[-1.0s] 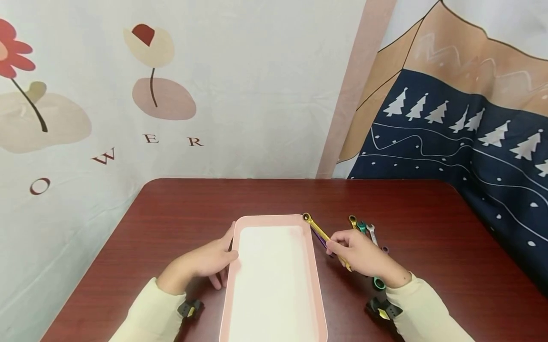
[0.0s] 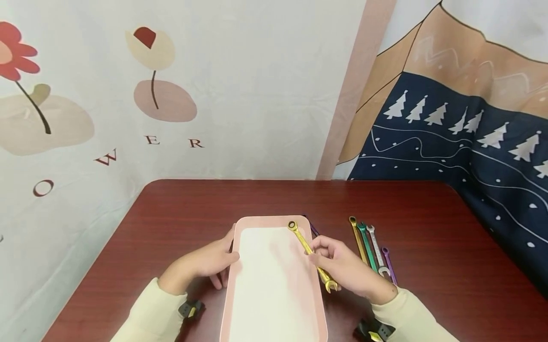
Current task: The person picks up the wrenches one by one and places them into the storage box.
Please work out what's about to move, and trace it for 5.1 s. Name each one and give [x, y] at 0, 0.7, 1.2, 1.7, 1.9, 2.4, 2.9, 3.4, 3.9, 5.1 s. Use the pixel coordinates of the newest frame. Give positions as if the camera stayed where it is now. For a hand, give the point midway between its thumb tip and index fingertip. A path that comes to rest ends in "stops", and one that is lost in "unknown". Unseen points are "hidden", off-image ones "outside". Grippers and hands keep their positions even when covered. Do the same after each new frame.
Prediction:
gold wrench: [313, 256] [305, 267] [283, 274] [279, 278] [280, 278] [274, 283] [271, 284] [268, 285] stops
right hand: [299, 258] [292, 268] [272, 275] [269, 270] [268, 273] [263, 282] [260, 283] [259, 285] [258, 284] [294, 240]

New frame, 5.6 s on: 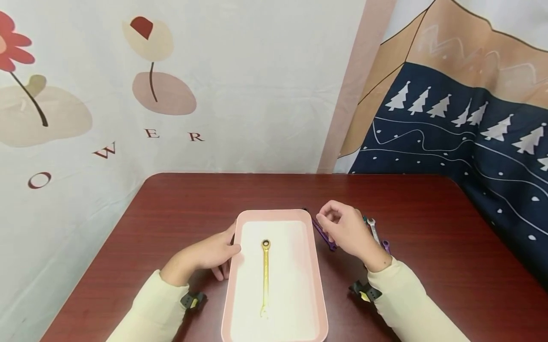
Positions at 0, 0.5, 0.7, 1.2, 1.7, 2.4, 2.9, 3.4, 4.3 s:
purple wrench: [320, 230] [320, 230] [320, 230] [320, 230] [323, 233] [328, 238] stops
right hand: [311, 220] [315, 234] [316, 238] [319, 241] [322, 243] [322, 247] [326, 249] [328, 249] [323, 244]

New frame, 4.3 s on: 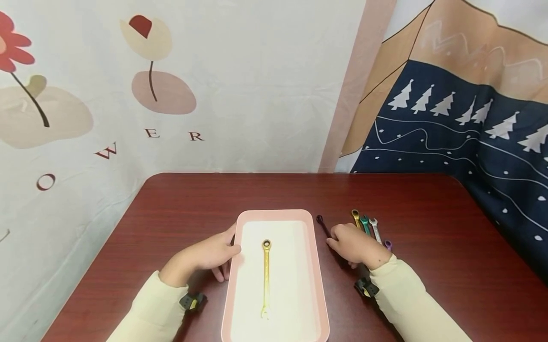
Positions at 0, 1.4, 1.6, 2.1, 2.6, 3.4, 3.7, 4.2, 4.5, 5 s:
purple wrench: [330, 237] [325, 213] [322, 213] [317, 222] [308, 232] [298, 244] [295, 248] [287, 260] [285, 264] [285, 266]
right hand: [325, 245] [314, 219] [309, 216] [305, 219] [296, 229] [286, 236] [282, 241] [275, 250] stops

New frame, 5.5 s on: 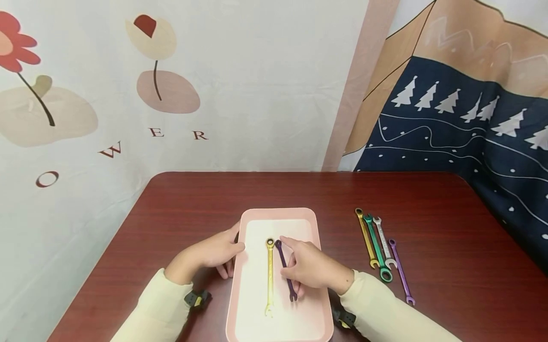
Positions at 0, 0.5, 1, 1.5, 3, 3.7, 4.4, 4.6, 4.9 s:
purple wrench: [286, 271] [280, 273] [266, 274] [269, 275] [256, 276] stops
right hand: [274, 254] [267, 259] [260, 266] [261, 276] [254, 290] [279, 262] [300, 250] [304, 247] [314, 243]

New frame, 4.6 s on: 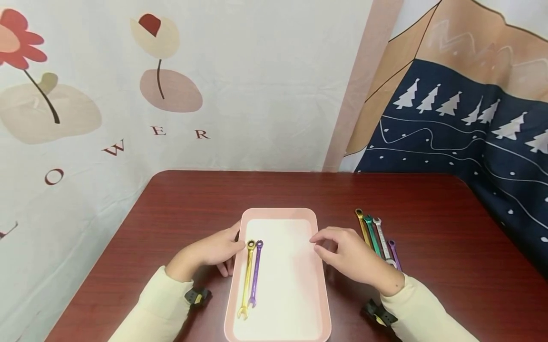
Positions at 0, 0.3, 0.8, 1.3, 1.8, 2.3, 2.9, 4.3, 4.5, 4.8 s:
right hand: [305, 247] [314, 243] [329, 241] [344, 233] [363, 229] [368, 237] [369, 244] [370, 250] stops

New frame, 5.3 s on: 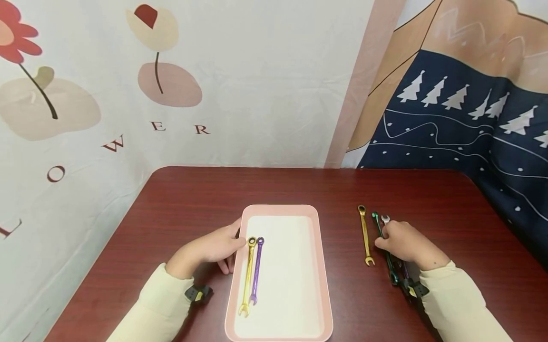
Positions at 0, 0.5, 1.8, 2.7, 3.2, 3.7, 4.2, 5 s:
green wrench: [384, 248] [384, 247] [368, 240] [361, 237] [353, 236] [347, 241] [342, 247] [314, 260]
right hand: [376, 245] [376, 241] [361, 237] [349, 235] [340, 235] [331, 228] [327, 230] [300, 242]

